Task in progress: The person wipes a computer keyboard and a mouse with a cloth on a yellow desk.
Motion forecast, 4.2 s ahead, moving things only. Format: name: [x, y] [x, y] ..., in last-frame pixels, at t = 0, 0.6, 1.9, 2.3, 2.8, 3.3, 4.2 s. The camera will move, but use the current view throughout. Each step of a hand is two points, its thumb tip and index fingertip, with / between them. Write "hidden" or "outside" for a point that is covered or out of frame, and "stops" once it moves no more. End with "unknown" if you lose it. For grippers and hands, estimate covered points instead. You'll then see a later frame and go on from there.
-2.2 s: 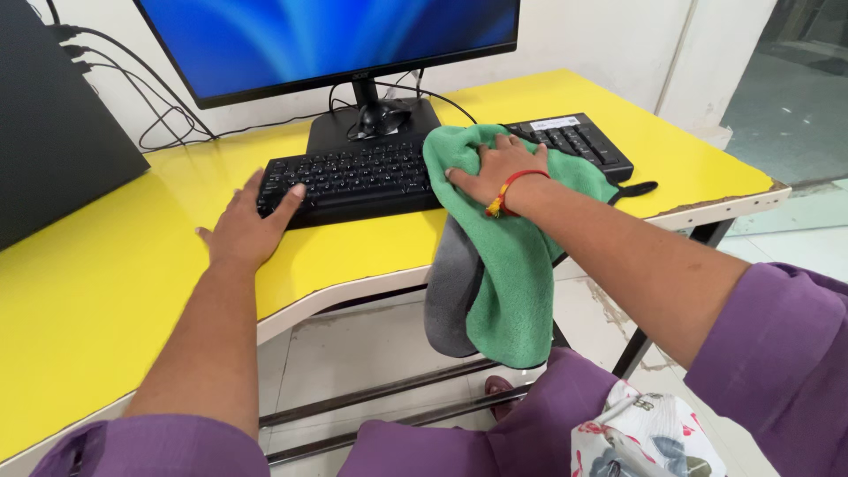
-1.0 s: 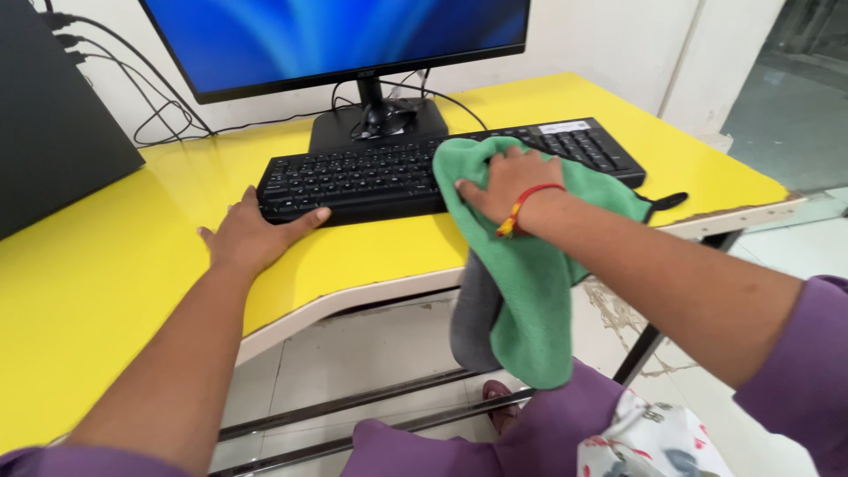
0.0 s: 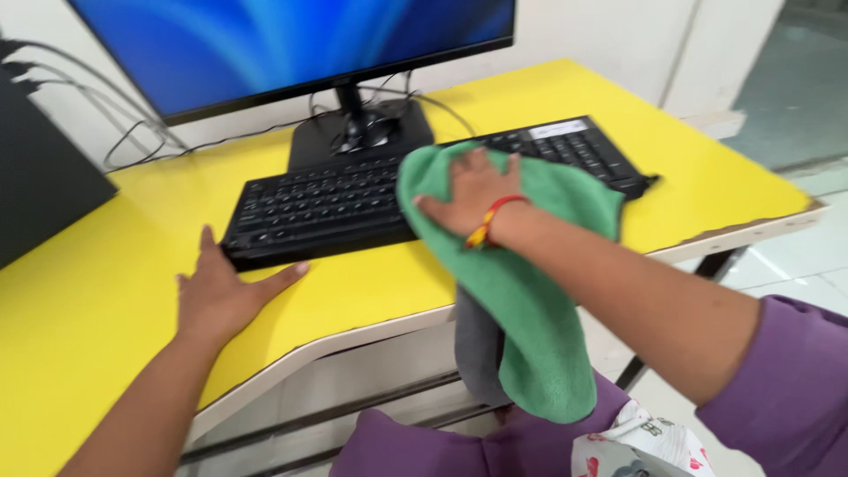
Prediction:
green and grey cleaning cloth: [514, 269] [450, 272] [374, 274] [355, 275] [338, 287] [344, 284] [355, 311]
left hand: [306, 271]/[197, 228] [257, 221]/[214, 228] [201, 204]/[246, 227] [175, 199]/[248, 236] [155, 199]/[172, 195] [169, 194]/[216, 215] [244, 241]/[220, 179]
right hand: [418, 202]/[458, 161] [339, 192]/[378, 152] [259, 215]/[305, 185] [237, 234]/[279, 198] [219, 267]/[250, 214] [228, 243]/[259, 195] [244, 281]/[259, 227]

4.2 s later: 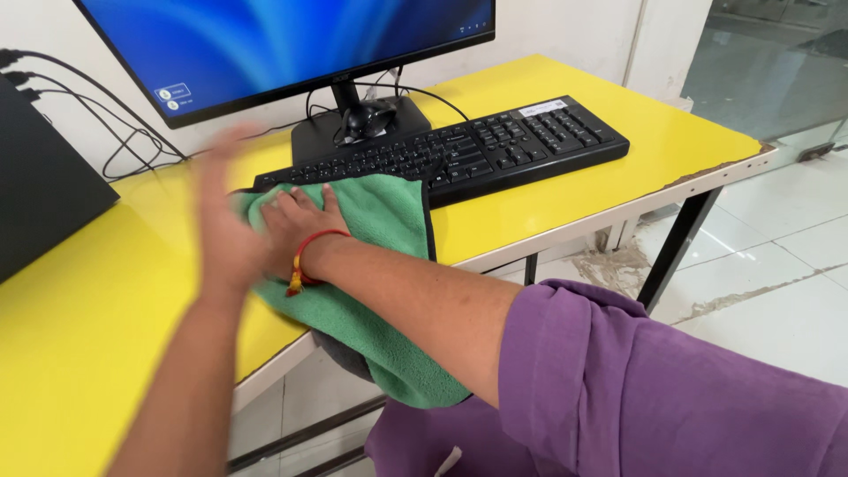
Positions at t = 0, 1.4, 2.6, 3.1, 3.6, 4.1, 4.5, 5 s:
green and grey cleaning cloth: [364, 281] [369, 262] [408, 255] [449, 235] [436, 236] [475, 221] [460, 228] [512, 209]
left hand: [273, 195]/[255, 134] [175, 174]/[199, 197] [318, 195]/[275, 168] [311, 191]/[279, 178] stops
right hand: [259, 254]/[268, 205] [262, 233]/[292, 177] [314, 188]/[348, 150] [403, 148]/[430, 121] [354, 170]/[377, 133] [422, 139]/[458, 109] [369, 161]/[395, 124] [469, 118]/[513, 95]

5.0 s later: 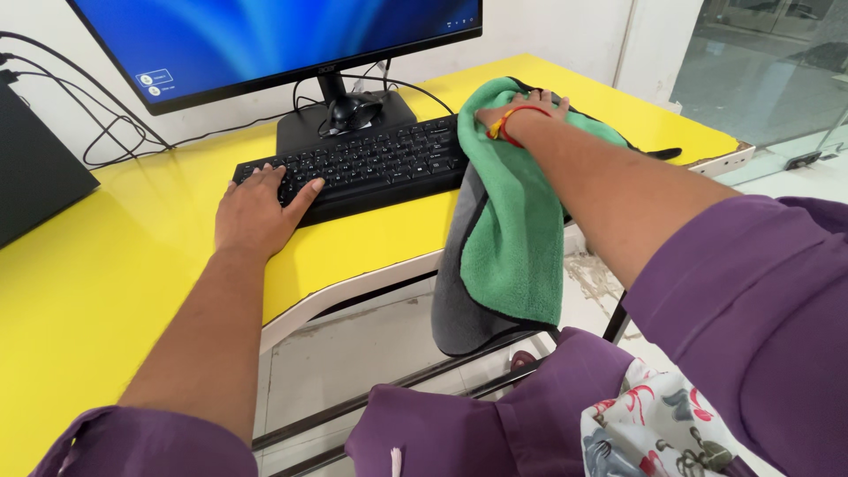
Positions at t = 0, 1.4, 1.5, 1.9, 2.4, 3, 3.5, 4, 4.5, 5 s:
green and grey cleaning cloth: [517, 205] [540, 195] [541, 191] [568, 187] [537, 197] [532, 199] [540, 197] [556, 196] [534, 201] [560, 186]
left hand: [318, 184]/[278, 168] [342, 212]/[277, 168] stops
right hand: [474, 113]/[519, 90] [449, 122]/[480, 105] [447, 119]/[475, 103] [507, 100]/[540, 89] [451, 128]/[481, 96] [463, 126]/[504, 99] [478, 120]/[525, 89] [506, 112]/[573, 85] [474, 122]/[524, 91] [508, 108]/[564, 85]

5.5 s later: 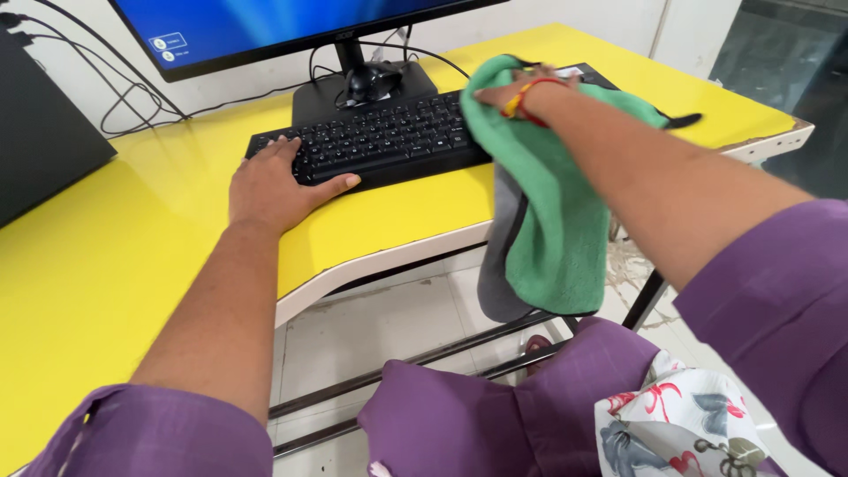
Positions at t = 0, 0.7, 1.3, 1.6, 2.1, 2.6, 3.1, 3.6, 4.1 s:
green and grey cleaning cloth: [550, 179] [572, 170] [493, 191] [431, 198] [369, 222] [364, 221] [368, 236] [362, 238] [463, 213]
left hand: [357, 186]/[291, 140] [365, 185]/[298, 138] [214, 119]/[202, 161] [197, 122]/[208, 160] [166, 130]/[175, 171] [170, 131]/[184, 171] [140, 143]/[146, 149] [140, 139]/[169, 157] [202, 122]/[231, 178]
right hand: [477, 98]/[520, 67] [471, 83]/[500, 86] [368, 122]/[400, 113] [303, 146]/[322, 119] [257, 207]/[254, 172] [247, 164]/[264, 133] [256, 227]/[243, 188] [239, 209]/[234, 178] [353, 199]/[334, 161]

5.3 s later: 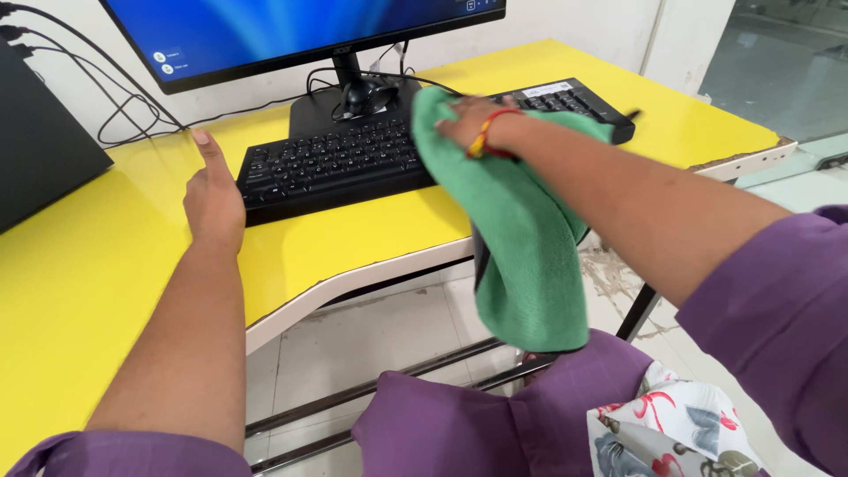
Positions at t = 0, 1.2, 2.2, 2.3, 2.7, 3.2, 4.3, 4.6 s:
green and grey cleaning cloth: [517, 209] [443, 223] [381, 248] [382, 246] [357, 226] [379, 194] [348, 90] [385, 148]
left hand: [198, 131]/[237, 192] [206, 129]/[241, 185] [248, 136]/[242, 169] [287, 148]/[259, 161] [235, 154]/[218, 150] [269, 119]/[273, 134] [193, 96]/[215, 89] [307, 123]/[277, 89]
right hand: [436, 125]/[450, 102] [360, 134]/[380, 108] [297, 148]/[299, 132] [292, 144]/[295, 126] [329, 147]/[362, 127] [403, 99]/[409, 111] [451, 64]/[451, 41] [428, 92]/[423, 66]

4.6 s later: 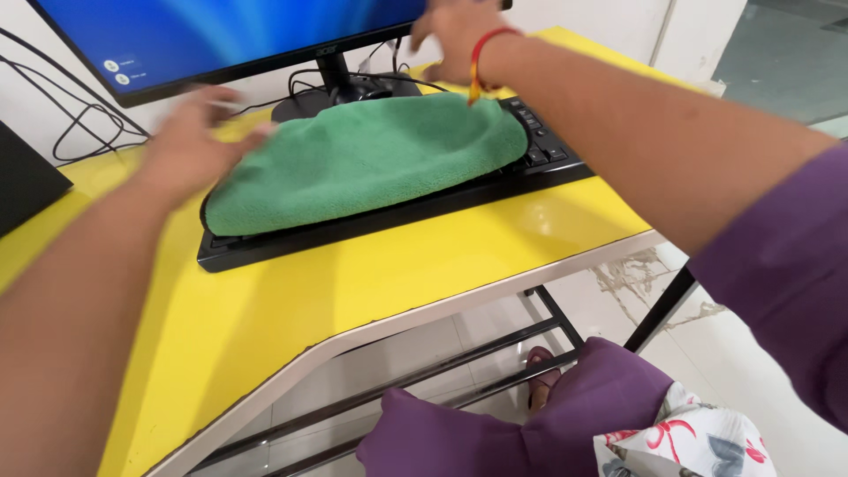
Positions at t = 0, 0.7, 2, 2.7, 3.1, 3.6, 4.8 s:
green and grey cleaning cloth: [364, 162] [351, 143] [358, 141] [400, 138] [412, 148] [307, 175] [311, 166]
left hand: [272, 139]/[236, 99] [205, 161]/[217, 154] [345, 152]/[319, 142] [216, 82]/[250, 124] [225, 130]/[211, 190] [132, 149]/[200, 192] [197, 202]/[205, 193]
right hand: [409, 96]/[402, 66] [477, 104]/[457, 110] [380, 165]/[362, 129] [361, 143]/[362, 81] [372, 172]/[384, 106] [287, 199]/[275, 142] [289, 186]/[275, 151]

